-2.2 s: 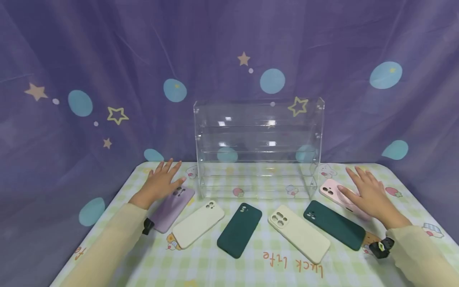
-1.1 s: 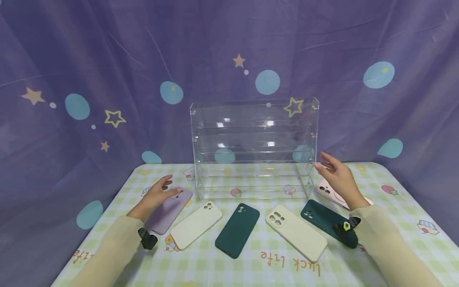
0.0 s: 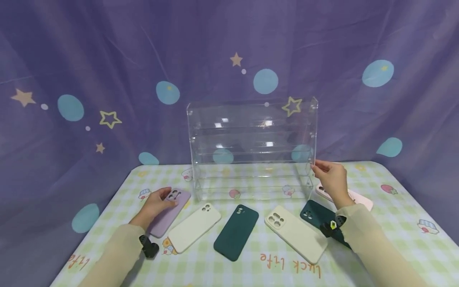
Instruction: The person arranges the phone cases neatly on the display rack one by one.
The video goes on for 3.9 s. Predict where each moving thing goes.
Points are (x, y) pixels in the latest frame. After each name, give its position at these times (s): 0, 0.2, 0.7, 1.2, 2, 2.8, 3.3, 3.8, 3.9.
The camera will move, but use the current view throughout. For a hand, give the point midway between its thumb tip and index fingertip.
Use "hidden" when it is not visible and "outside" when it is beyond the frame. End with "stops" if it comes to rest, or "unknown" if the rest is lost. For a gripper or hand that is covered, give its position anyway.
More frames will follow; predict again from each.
purple phone case: (169, 213) (169, 213) (169, 213) (171, 212) (166, 206) (182, 156) (217, 129) (250, 105) (254, 103)
left hand: (169, 195) (170, 197) (172, 197) (171, 195) (165, 184) (170, 132) (202, 106) (232, 83) (236, 81)

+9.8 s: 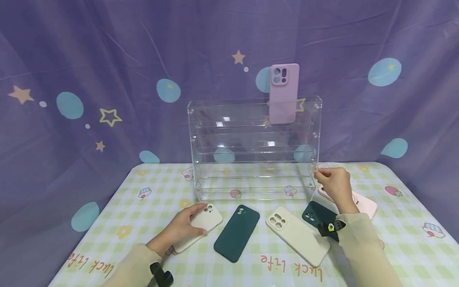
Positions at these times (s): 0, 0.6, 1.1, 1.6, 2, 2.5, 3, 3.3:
white phone case: (197, 228) (195, 228) (189, 230) (188, 226) (187, 204) (192, 162) (203, 109) (203, 80)
left hand: (202, 217) (199, 213) (190, 205) (189, 199) (184, 179) (183, 138) (186, 86) (180, 62)

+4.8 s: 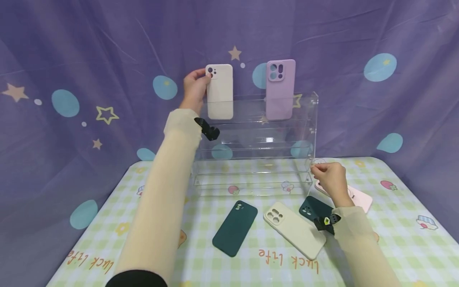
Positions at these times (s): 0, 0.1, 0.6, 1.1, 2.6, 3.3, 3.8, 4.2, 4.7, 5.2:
left hand: (206, 73) (207, 74) (204, 78) (202, 74) (231, 183) (236, 212) (237, 216) (239, 212) stops

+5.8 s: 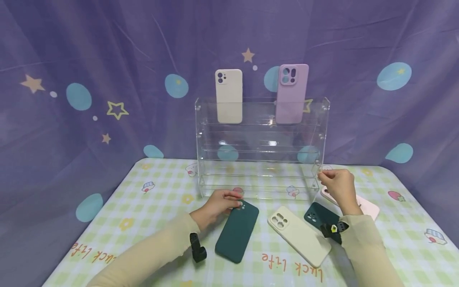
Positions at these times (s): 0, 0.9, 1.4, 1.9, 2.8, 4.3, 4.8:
dark green phone case: (237, 231) (230, 165) (226, 116) (225, 102) (228, 116) (228, 125) (229, 125)
left hand: (236, 200) (219, 134) (205, 88) (203, 77) (211, 92) (211, 103) (210, 103)

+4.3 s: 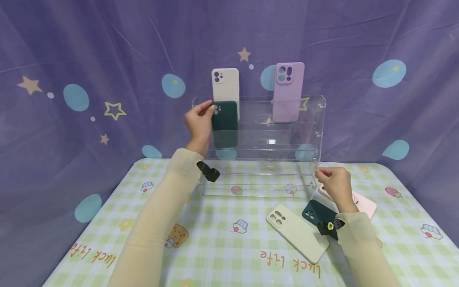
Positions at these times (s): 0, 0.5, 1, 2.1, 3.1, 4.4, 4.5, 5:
left hand: (208, 102) (207, 102) (208, 104) (202, 107) (186, 150) (193, 165) stops
right hand: (312, 170) (312, 170) (312, 170) (312, 171) (314, 179) (272, 211) stops

